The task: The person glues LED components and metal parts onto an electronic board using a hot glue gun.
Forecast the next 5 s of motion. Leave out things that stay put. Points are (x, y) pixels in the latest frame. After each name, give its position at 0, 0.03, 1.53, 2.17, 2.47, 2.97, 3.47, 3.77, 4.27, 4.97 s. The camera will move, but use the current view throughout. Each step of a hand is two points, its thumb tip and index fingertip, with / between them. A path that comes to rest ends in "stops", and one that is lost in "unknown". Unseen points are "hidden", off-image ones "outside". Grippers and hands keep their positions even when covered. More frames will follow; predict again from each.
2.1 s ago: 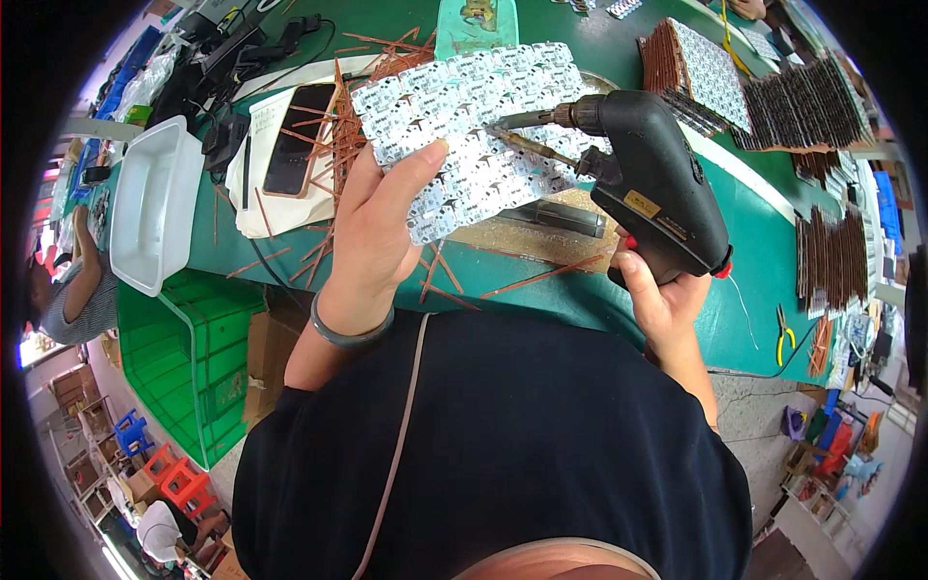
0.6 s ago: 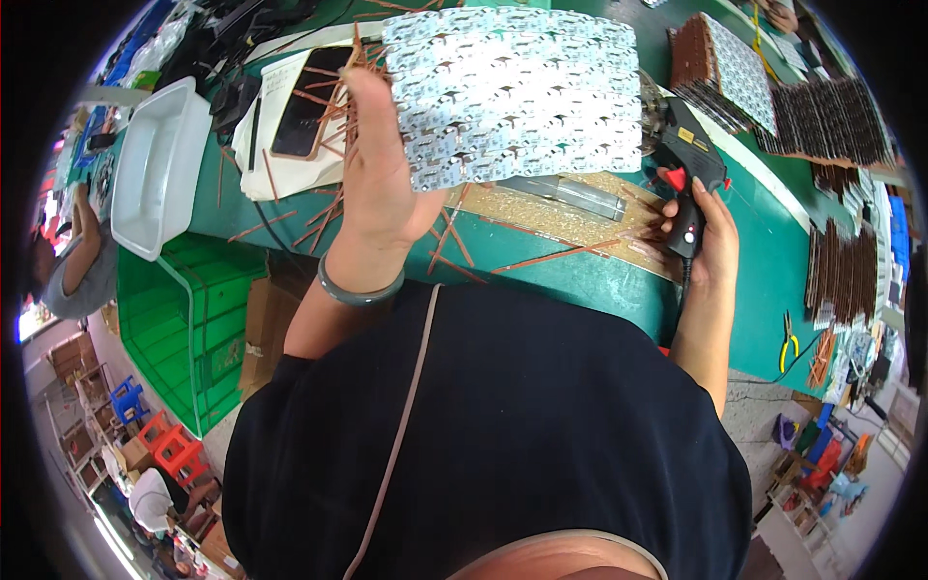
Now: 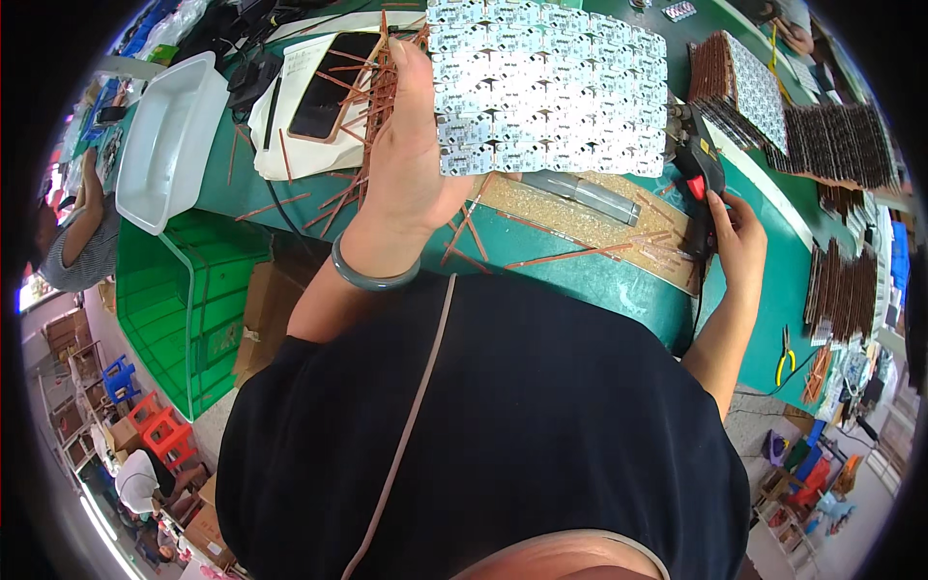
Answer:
white circuit board panel: (550, 91) (552, 92) (550, 107) (625, 215) (605, 218) (660, 128) (633, 176) (625, 205) (600, 194) (582, 193)
left hand: (394, 44)/(498, 27) (394, 44)/(498, 27) (364, 70)/(471, 34) (509, 98)/(558, 127) (563, 120)/(594, 150) (579, 113)/(597, 103) (541, 88)/(585, 108) (537, 77)/(582, 129) (567, 117)/(596, 140) (575, 159)/(597, 164)
right hand: (711, 197)/(722, 198) (712, 197)/(723, 198) (708, 209)/(744, 193) (681, 207)/(681, 179) (669, 203)/(655, 185) (648, 181)/(644, 151) (688, 175)/(696, 151) (680, 198)/(673, 159) (639, 182)/(642, 156) (644, 168)/(611, 167)

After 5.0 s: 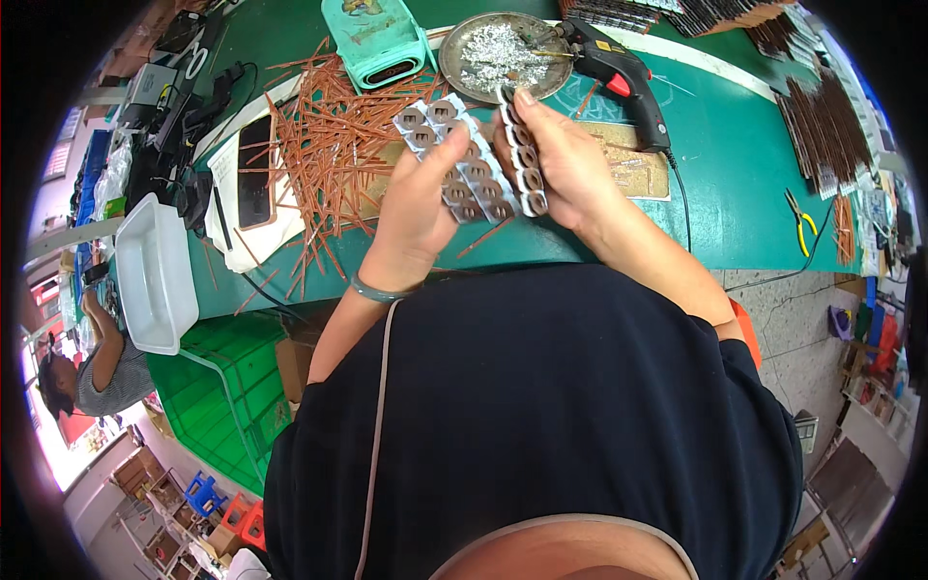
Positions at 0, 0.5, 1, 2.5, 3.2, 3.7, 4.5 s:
white circuit board panel: (478, 159) (463, 156) (500, 187) (537, 234) (524, 190) (520, 221) (508, 219)
left hand: (452, 134)/(479, 126) (431, 124)/(467, 116) (492, 215)/(474, 136) (522, 259)/(521, 212) (494, 166)/(543, 207) (515, 243)/(521, 196) (489, 240)/(481, 201)
right hand: (523, 103)/(493, 121) (482, 174)/(483, 152) (530, 224)/(513, 159) (560, 250)/(549, 209) (586, 118)/(529, 155) (566, 231)/(555, 192) (548, 244)/(547, 195)

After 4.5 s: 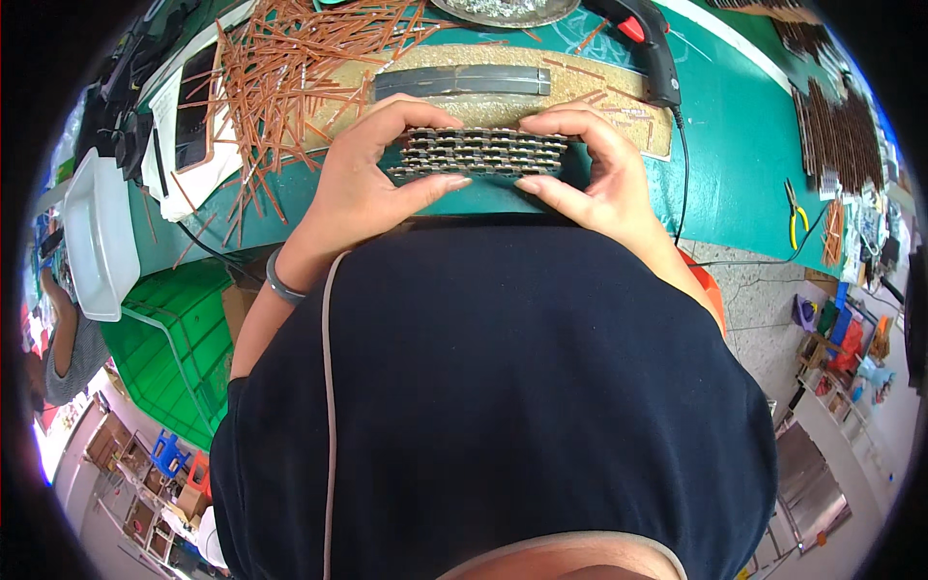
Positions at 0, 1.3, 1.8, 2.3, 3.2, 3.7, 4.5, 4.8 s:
white circuit board panel: hidden outside hidden hidden (484, 37) (472, 21) (487, 144) (600, 8)
left hand: (455, 175)/(450, 128) (408, 79)/(405, 52) (408, 78)/(407, 56) (401, 71)/(400, 53) (401, 53)/(401, 29) (398, 41)/(401, 26) (382, 127)/(385, 85) (411, 85)/(408, 68)

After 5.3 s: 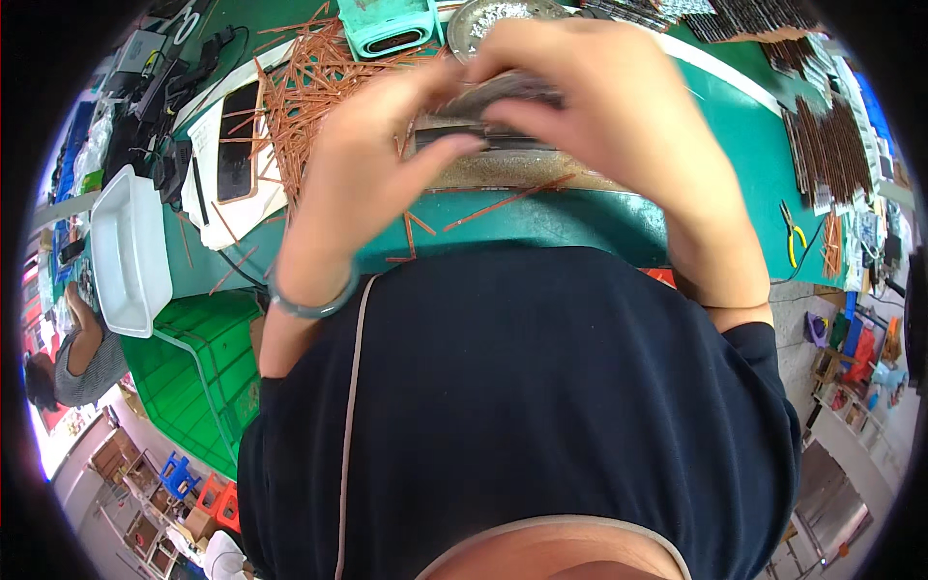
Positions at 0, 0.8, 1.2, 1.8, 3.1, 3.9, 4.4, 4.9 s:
white circuit board panel: (493, 101) (498, 82) (457, 83) (509, 82) (522, 99) (508, 98) (506, 92) (501, 90)
left hand: (447, 121)/(443, 76) (443, 117)/(442, 105) (484, 161)/(468, 100) (389, 103)/(419, 72) (385, 112)/(418, 79) (367, 118)/(406, 80) (369, 121)/(397, 76) (374, 111)/(403, 72)
right hand: (518, 104)/(500, 63) (558, 114)/(560, 91) (537, 116)/(508, 102) (609, 115)/(593, 79) (664, 117)/(617, 76) (641, 92)/(599, 66) (637, 83)/(600, 60) (630, 82)/(594, 65)

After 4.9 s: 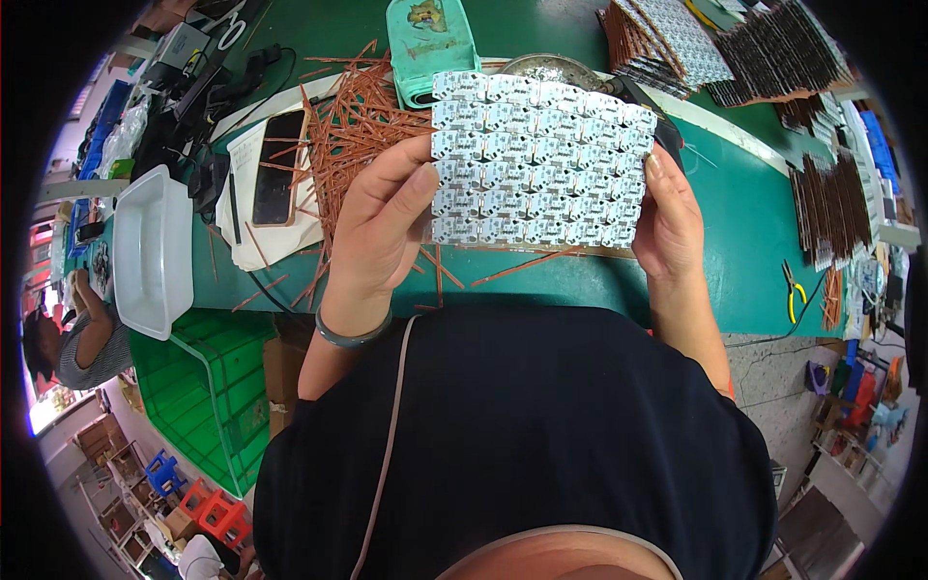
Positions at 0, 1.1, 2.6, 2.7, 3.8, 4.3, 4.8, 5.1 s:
left hand: (426, 173)/(453, 136) (414, 158)/(446, 132) (420, 150)/(453, 131) (419, 149)/(452, 130) (403, 150)/(437, 130) (394, 150)/(433, 129) (386, 157)/(427, 126) (375, 158)/(430, 123)

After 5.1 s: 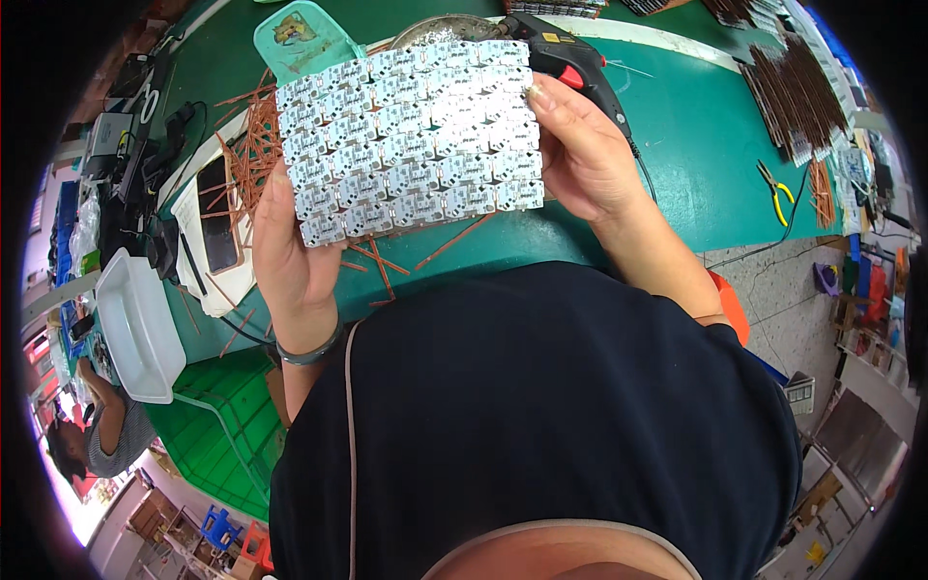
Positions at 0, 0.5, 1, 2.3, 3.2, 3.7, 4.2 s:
white circuit board panel: (415, 141) (419, 138) (427, 135) (428, 192) (404, 196) (475, 240) (474, 241)
left hand: (265, 187)/(307, 133) (276, 186)/(309, 136) (294, 170)/(298, 136) (354, 167)/(391, 151) (372, 179)/(400, 159) (450, 270)/(445, 224) (453, 268)/(444, 224)
right hand: (537, 87)/(490, 84) (539, 84)/(496, 83) (511, 136)/(487, 83) (454, 175)/(415, 160) (431, 228)/(427, 160) (524, 252)/(494, 209) (520, 260)/(499, 215)

